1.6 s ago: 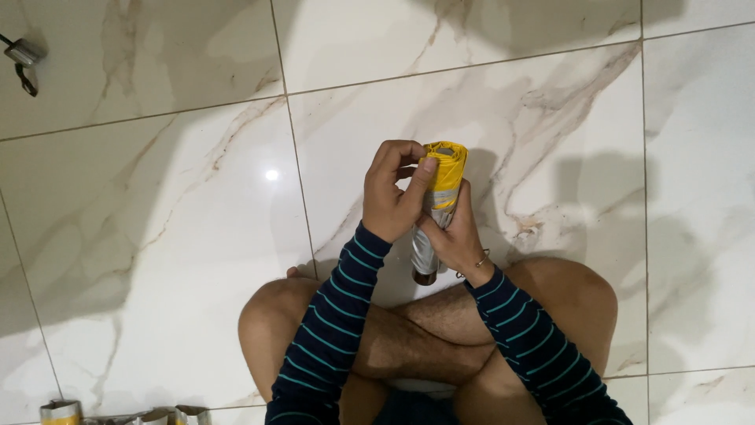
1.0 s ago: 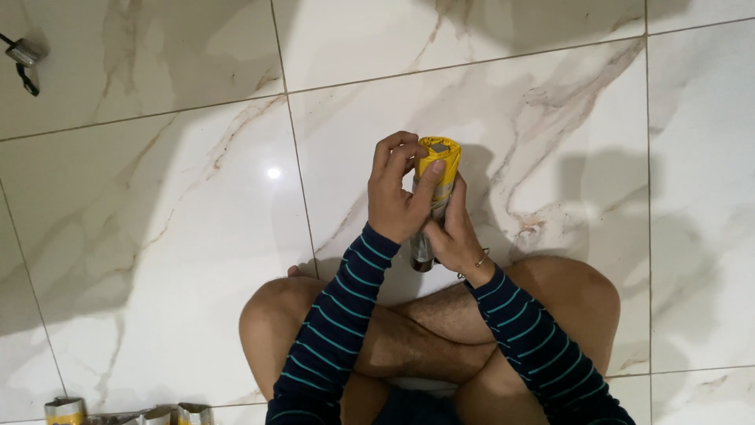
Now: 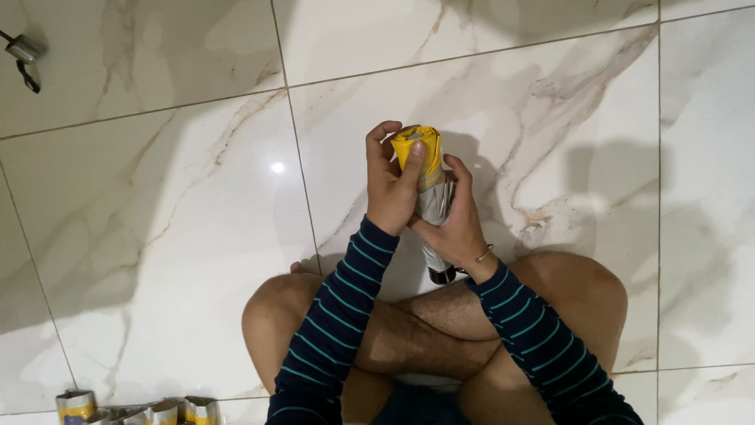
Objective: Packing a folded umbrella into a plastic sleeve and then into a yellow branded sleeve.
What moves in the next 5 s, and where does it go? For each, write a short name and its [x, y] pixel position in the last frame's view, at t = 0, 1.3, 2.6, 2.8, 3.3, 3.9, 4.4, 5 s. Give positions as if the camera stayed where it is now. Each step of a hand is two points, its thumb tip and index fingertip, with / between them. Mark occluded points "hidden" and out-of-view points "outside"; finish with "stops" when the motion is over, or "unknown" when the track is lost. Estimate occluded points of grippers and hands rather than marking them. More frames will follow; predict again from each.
folded silver and yellow umbrella: [429, 201] [423, 192] [416, 183] [419, 182] [413, 176] [419, 184] stops
left hand: [419, 146]/[398, 126] [411, 134]/[387, 114] [427, 167]/[412, 145] [428, 163]/[414, 143] [383, 256]/[373, 213] outside/[209, 423] outside outside
right hand: [405, 215]/[448, 154] [401, 210]/[438, 154] [417, 214]/[426, 170] [419, 211]/[424, 169] [400, 241]/[393, 211] outside outside outside

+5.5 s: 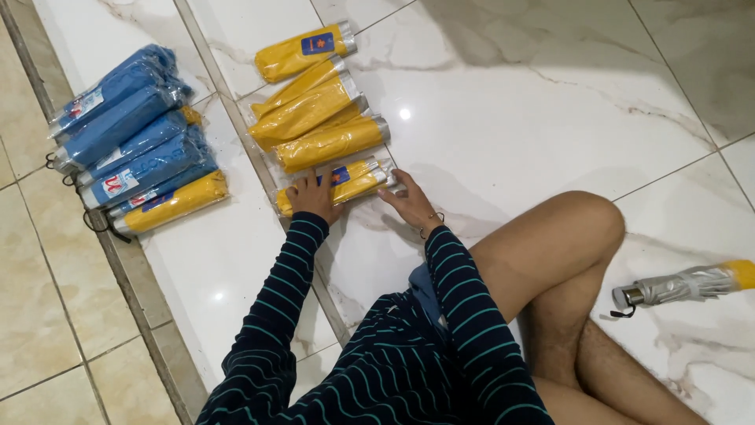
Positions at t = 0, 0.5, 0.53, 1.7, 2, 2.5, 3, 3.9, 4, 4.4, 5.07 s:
yellow umbrella sleeve with blue tag: [335, 187] [350, 184] [359, 183] [670, 303] [705, 267] outside outside [693, 317] [697, 316] [692, 262] [643, 247]
clear plastic sleeve: [330, 189] [348, 187] [356, 186] [714, 282] outside [754, 227] [754, 225] outside stops
left hand: [341, 206]/[329, 170] [351, 205]/[348, 168] [359, 203]/[356, 166] [677, 247]/[709, 255] [689, 190]/[725, 186] [708, 173]/[731, 164] [677, 207]/[713, 183] [632, 322]/[659, 329] [649, 320]/[665, 325] [640, 310]/[642, 312] [613, 288]/[633, 292]
right hand: [375, 191]/[398, 170] [409, 202]/[419, 173] [426, 205]/[430, 176] [688, 338]/[712, 339] [747, 321]/outside outside outside [652, 344]/[690, 328] [652, 342]/[688, 328] [650, 316]/[671, 307] [632, 317]/[635, 313]

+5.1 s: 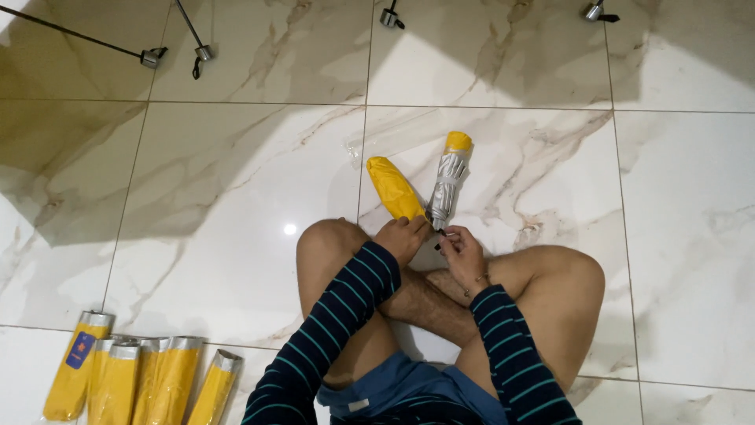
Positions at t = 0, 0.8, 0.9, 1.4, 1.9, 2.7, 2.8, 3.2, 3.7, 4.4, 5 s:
folded silver and yellow umbrella: [449, 181] [449, 181] [449, 181] [449, 181] [449, 181] [452, 185] [453, 185] [462, 198] [456, 267] [468, 262] [454, 262]
yellow umbrella sleeve with blue tag: [399, 195] [395, 199] [398, 197] [401, 203] [394, 193] [388, 178] [389, 179] [387, 178] [398, 171] [397, 167] [391, 184]
left hand: [415, 237]/[425, 226] [413, 241]/[426, 223] [414, 240]/[429, 224] [435, 244]/[446, 234] [420, 232]/[419, 223] [412, 217]/[416, 205] [411, 218]/[416, 205] [412, 218]/[417, 200] [414, 215]/[415, 194] [415, 211]/[422, 196] [409, 214]/[411, 191]
right hand: [442, 239]/[444, 232] [448, 235]/[452, 228] [441, 241]/[444, 235] [436, 230]/[434, 226] [437, 221]/[435, 217] [447, 203]/[471, 178] [448, 201]/[462, 176] [461, 216]/[477, 195] [466, 271]/[445, 268] [484, 253]/[457, 274] [462, 261]/[444, 233]

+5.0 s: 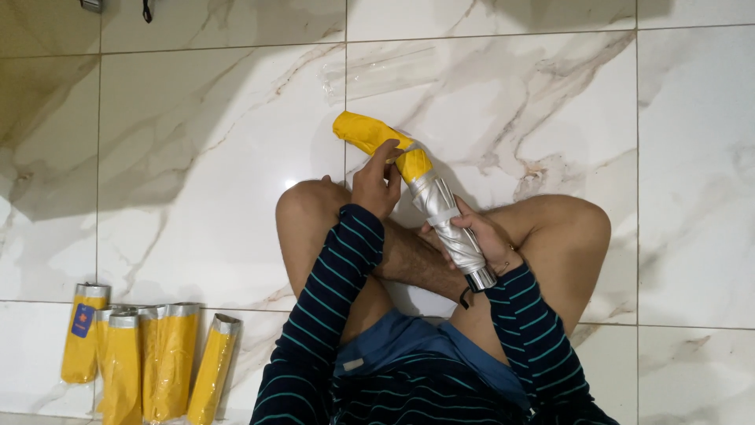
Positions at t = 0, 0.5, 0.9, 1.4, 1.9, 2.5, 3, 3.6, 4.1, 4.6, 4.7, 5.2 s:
folded silver and yellow umbrella: [445, 220] [442, 222] [437, 222] [441, 219] [433, 218] [428, 173] [430, 170] [427, 167] [417, 173] stops
yellow umbrella sleeve with blue tag: [373, 135] [371, 141] [376, 131] [377, 115] [370, 107] [369, 82] [377, 77] [363, 82] [348, 99] [360, 95] [356, 94] [362, 87]
left hand: [395, 168]/[396, 142] [400, 173]/[410, 151] [402, 181]/[403, 159] [425, 188]/[420, 167] [410, 125]/[409, 134] [427, 128]/[417, 129] [429, 124]/[420, 124] [421, 124]/[412, 122] [411, 136]/[402, 135] [410, 125]/[406, 131] [410, 126]/[405, 134] [422, 138]/[416, 136]
right hand: [453, 220]/[434, 189] [438, 232]/[440, 188] [431, 240]/[438, 193] [438, 227]/[439, 187] [430, 232]/[438, 183] [422, 210]/[436, 169] [436, 195]/[431, 174] [423, 198]/[439, 165] [421, 206]/[440, 173] [426, 207]/[442, 179] [423, 208]/[442, 177] [429, 204]/[441, 181]

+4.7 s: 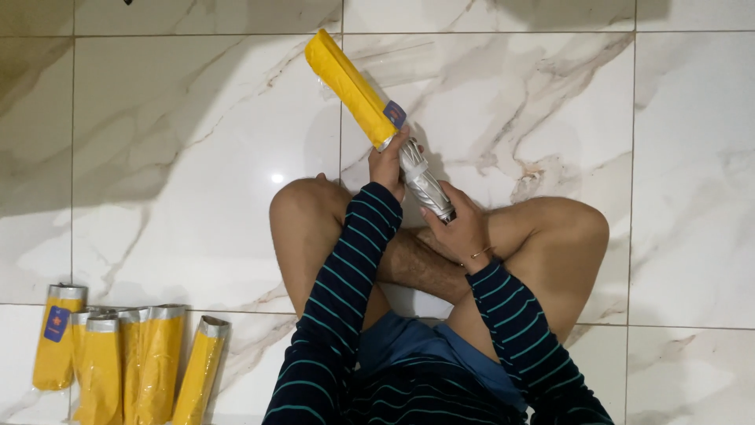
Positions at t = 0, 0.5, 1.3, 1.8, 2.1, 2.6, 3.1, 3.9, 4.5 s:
folded silver and yellow umbrella: [415, 169] [415, 168] [426, 168] [420, 163] [418, 157] [420, 159] [424, 153] [415, 141] [438, 135]
yellow umbrella sleeve with blue tag: [354, 90] [360, 82] [382, 79] [374, 84] [373, 91] [378, 90] [388, 92] [384, 98] [434, 113]
left hand: [410, 125]/[403, 132] [421, 137]/[414, 135] [435, 143]/[430, 141] [434, 146]/[428, 142] [407, 117]/[408, 126] [425, 134]/[418, 136] [436, 143]/[428, 143] [439, 143]/[432, 141] [474, 169]/[465, 164]
right hand: [422, 209]/[441, 178] [428, 205]/[440, 182] [436, 200]/[446, 183] [427, 206]/[442, 181] [424, 204]/[444, 176] [428, 205]/[440, 178] [426, 201]/[446, 175] [438, 197]/[454, 183] [468, 183]/[458, 189]

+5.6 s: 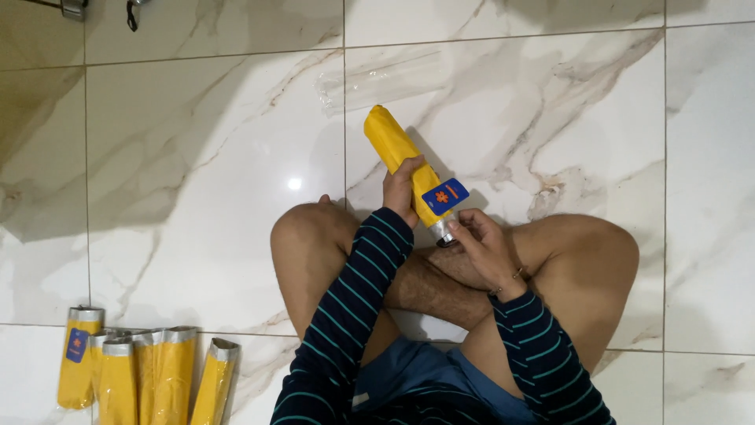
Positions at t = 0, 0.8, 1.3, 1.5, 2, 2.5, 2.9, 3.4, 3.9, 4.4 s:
folded silver and yellow umbrella: [413, 179] [436, 188] [441, 196] [442, 195] [443, 192] [441, 195] [444, 195] [445, 195] [461, 199] [469, 199]
yellow umbrella sleeve with blue tag: [409, 172] [435, 182] [440, 190] [441, 189] [442, 186] [441, 188] [443, 189] [445, 189] [462, 195] [470, 194]
left hand: [426, 155]/[416, 159] [465, 177]/[448, 170] [471, 190]/[451, 178] [462, 179]/[452, 176] [467, 188]/[452, 176] [472, 195]/[444, 177] [473, 194]/[446, 177] [473, 192]/[448, 174] [489, 202]/[468, 185] [489, 178]/[468, 169]
right hand: [452, 222]/[451, 223] [454, 218]/[471, 190] [452, 218]/[461, 190] [448, 222]/[460, 191] [452, 221]/[456, 187] [449, 220]/[460, 195] [452, 221]/[463, 195] [451, 218]/[470, 184] [444, 214]/[468, 178] [447, 206]/[458, 188]

